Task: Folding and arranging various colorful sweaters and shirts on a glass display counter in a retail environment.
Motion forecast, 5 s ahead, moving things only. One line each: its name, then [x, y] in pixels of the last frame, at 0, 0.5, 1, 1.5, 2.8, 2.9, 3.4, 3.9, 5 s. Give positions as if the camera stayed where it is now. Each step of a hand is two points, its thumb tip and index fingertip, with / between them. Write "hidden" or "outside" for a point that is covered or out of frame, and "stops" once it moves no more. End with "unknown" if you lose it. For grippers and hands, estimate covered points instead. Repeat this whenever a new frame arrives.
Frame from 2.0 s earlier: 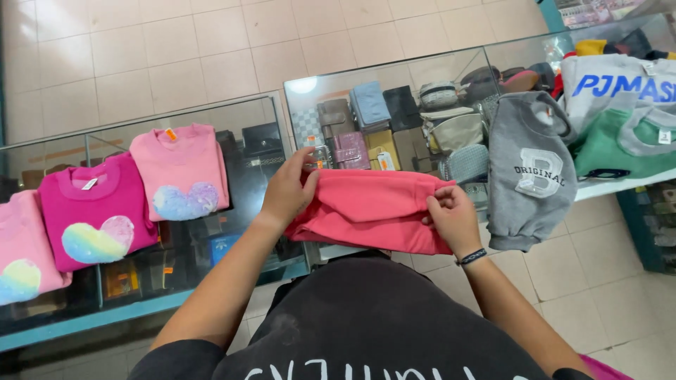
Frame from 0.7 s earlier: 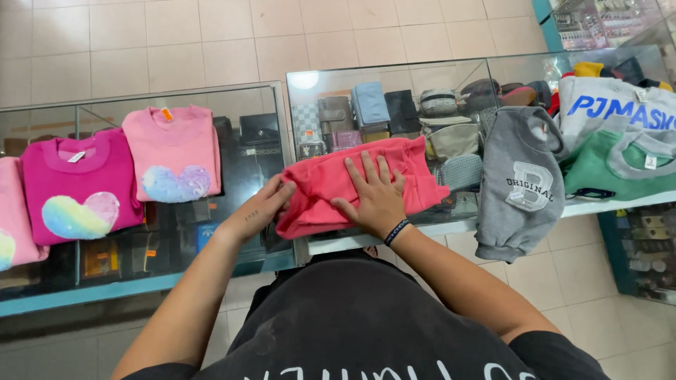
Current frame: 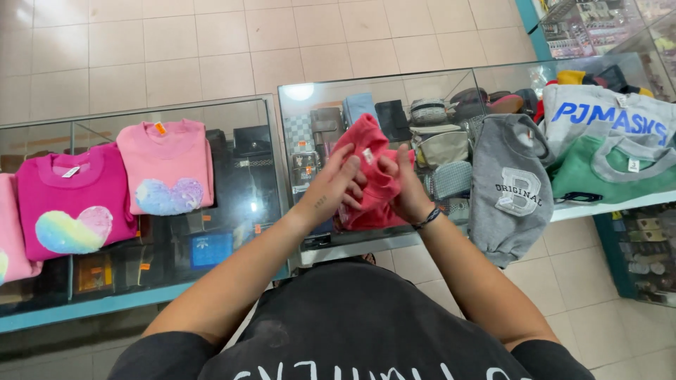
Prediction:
coral pink sweater with sequin heart: [368, 177] [387, 181] [391, 188] [389, 184] [393, 197] [395, 195] [396, 194] [338, 174] [246, 162]
magenta sweater with rainbow heart: [76, 203] [76, 203] [76, 203] [76, 203] [76, 203] [76, 203] [76, 203] [76, 203] [55, 188]
left hand: [356, 156]/[351, 148] [398, 195]/[398, 193] [405, 225]/[409, 168] [415, 217]/[398, 160] [403, 202]/[387, 163] [405, 200]/[387, 162] [371, 202]/[376, 195] [256, 225]/[259, 226] [116, 201]/[71, 177]
right hand: [403, 153]/[368, 158] [402, 180]/[405, 162] [442, 182]/[449, 167] [420, 187]/[429, 173] [430, 185]/[404, 188] [426, 187]/[408, 179] [397, 218]/[405, 176] [340, 226]/[325, 180] [232, 194]/[239, 150]

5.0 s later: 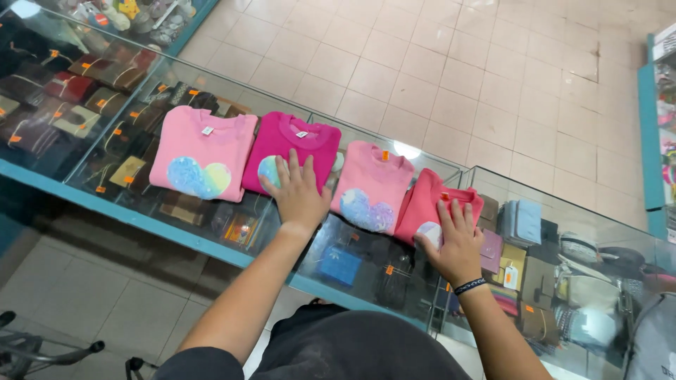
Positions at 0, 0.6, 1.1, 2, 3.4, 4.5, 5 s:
gray ORIGINAL sweatshirt: [655, 343] [655, 343] [655, 343] [655, 343] [655, 343] [599, 320] [612, 291]
magenta sweater with rainbow heart: [293, 158] [288, 152] [298, 157] [309, 158] stops
left hand: [322, 190]/[309, 157] [332, 187]/[313, 175] [314, 150]/[309, 140] [277, 152]/[271, 137] [404, 277]/[404, 275] [542, 306]/[585, 272] [550, 314]/[563, 306]
right hand: [416, 235]/[439, 203] [415, 234]/[439, 203] [415, 233]/[439, 203] [433, 227]/[446, 201] [489, 278]/[511, 258] [612, 352]/[605, 362] [561, 359]/[593, 326]

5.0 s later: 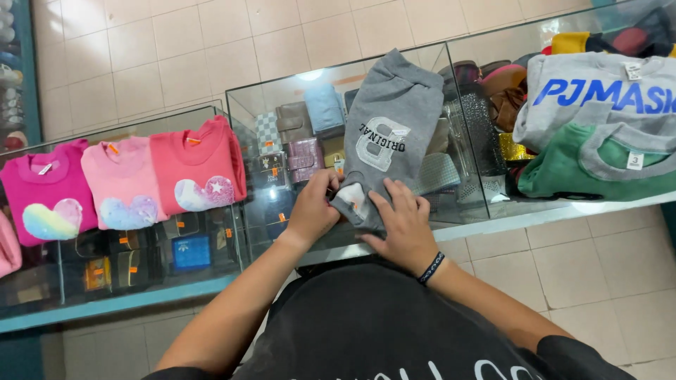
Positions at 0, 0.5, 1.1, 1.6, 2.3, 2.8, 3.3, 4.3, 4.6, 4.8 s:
gray ORIGINAL sweatshirt: [389, 142] [373, 158] [339, 192] [332, 196] [335, 192] [318, 196] [178, 201] [149, 324] [230, 246] [297, 199]
left hand: [338, 202]/[336, 191] [326, 212]/[329, 212] [288, 221]/[295, 223] [268, 210]/[277, 211] [269, 211]/[280, 209] [286, 198]/[290, 196] [213, 163]/[241, 163] [205, 266]/[156, 258] [234, 128]/[188, 115] [276, 132]/[265, 109]
right hand: [364, 237]/[371, 193] [355, 246]/[367, 226] [385, 175]/[373, 181] [401, 177]/[396, 178] [469, 192]/[484, 178] [301, 266]/[325, 235] [303, 213]/[305, 208] [419, 235]/[417, 225] [412, 129]/[426, 86] [385, 142]/[388, 103]

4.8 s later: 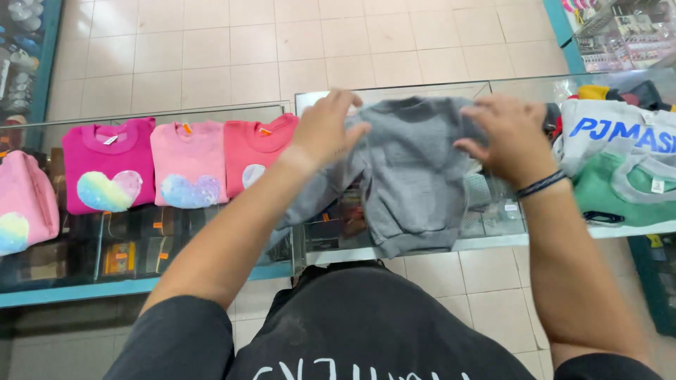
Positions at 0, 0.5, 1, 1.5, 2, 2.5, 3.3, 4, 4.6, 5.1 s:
gray ORIGINAL sweatshirt: [412, 174] [404, 160] [413, 155] [426, 153] [440, 160] [419, 181] [417, 177] [414, 183] [419, 174] [464, 146]
left hand: [367, 125]/[358, 106] [352, 220]/[346, 187] [302, 245]/[296, 232] [380, 127]/[376, 144] [385, 186]/[375, 167] [379, 223]/[369, 203] [367, 219]/[360, 213] [366, 221]/[368, 207] [370, 214]/[380, 208] [386, 241]/[397, 219]
right hand: [457, 146]/[463, 114] [447, 177]/[450, 151] [438, 231]/[437, 219] [481, 219]/[471, 212] [499, 217]/[491, 193] [407, 144]/[421, 141] [475, 186]/[480, 175] [434, 203]/[469, 194] [407, 229]/[410, 197] [451, 204]/[447, 188]

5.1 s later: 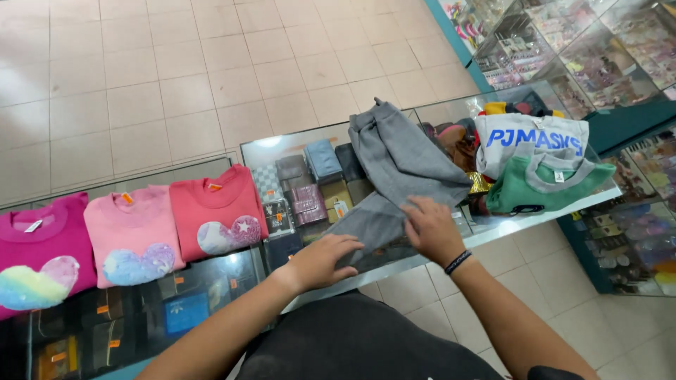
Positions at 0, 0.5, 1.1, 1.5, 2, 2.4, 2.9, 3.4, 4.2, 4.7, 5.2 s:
gray ORIGINAL sweatshirt: [407, 169] [405, 181] [408, 187] [384, 193] [377, 196] [374, 197] [370, 193] [366, 192] [358, 184] [362, 186] [373, 186]
left hand: [356, 271]/[362, 247] [322, 284]/[330, 269] [338, 177]/[350, 166] [328, 214]/[323, 207] [313, 219]/[313, 211] [320, 207]/[312, 211] [324, 205]/[323, 187] [335, 213]/[334, 199] [361, 172]/[369, 183] [343, 189]/[339, 166] [329, 202]/[333, 201]
right hand: [407, 222]/[400, 208] [408, 245]/[411, 219] [405, 276]/[391, 250] [386, 275]/[389, 266] [403, 298]/[394, 280] [461, 264]/[463, 265] [433, 125]/[415, 130] [445, 156]/[456, 162] [385, 179]/[377, 190] [412, 199]/[408, 192] [346, 206]/[355, 173]

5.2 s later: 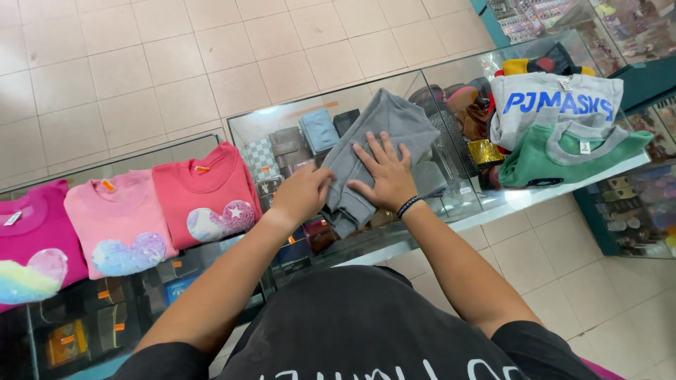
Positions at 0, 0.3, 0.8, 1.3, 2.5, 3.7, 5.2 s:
gray ORIGINAL sweatshirt: [375, 160] [363, 164] [357, 183] [360, 186] [380, 194] [380, 202] [418, 173]
left hand: [328, 181]/[332, 178] [312, 213]/[326, 201] [345, 227]/[339, 227] [334, 191]/[343, 170] [360, 195]/[363, 186] [323, 204]/[301, 190] [436, 202]/[415, 165]
right hand: [346, 184]/[356, 146] [362, 202]/[365, 179] [395, 257]/[380, 233] [408, 221]/[394, 216] [445, 179]/[433, 168] [345, 224]/[355, 178] [439, 182]/[454, 148]

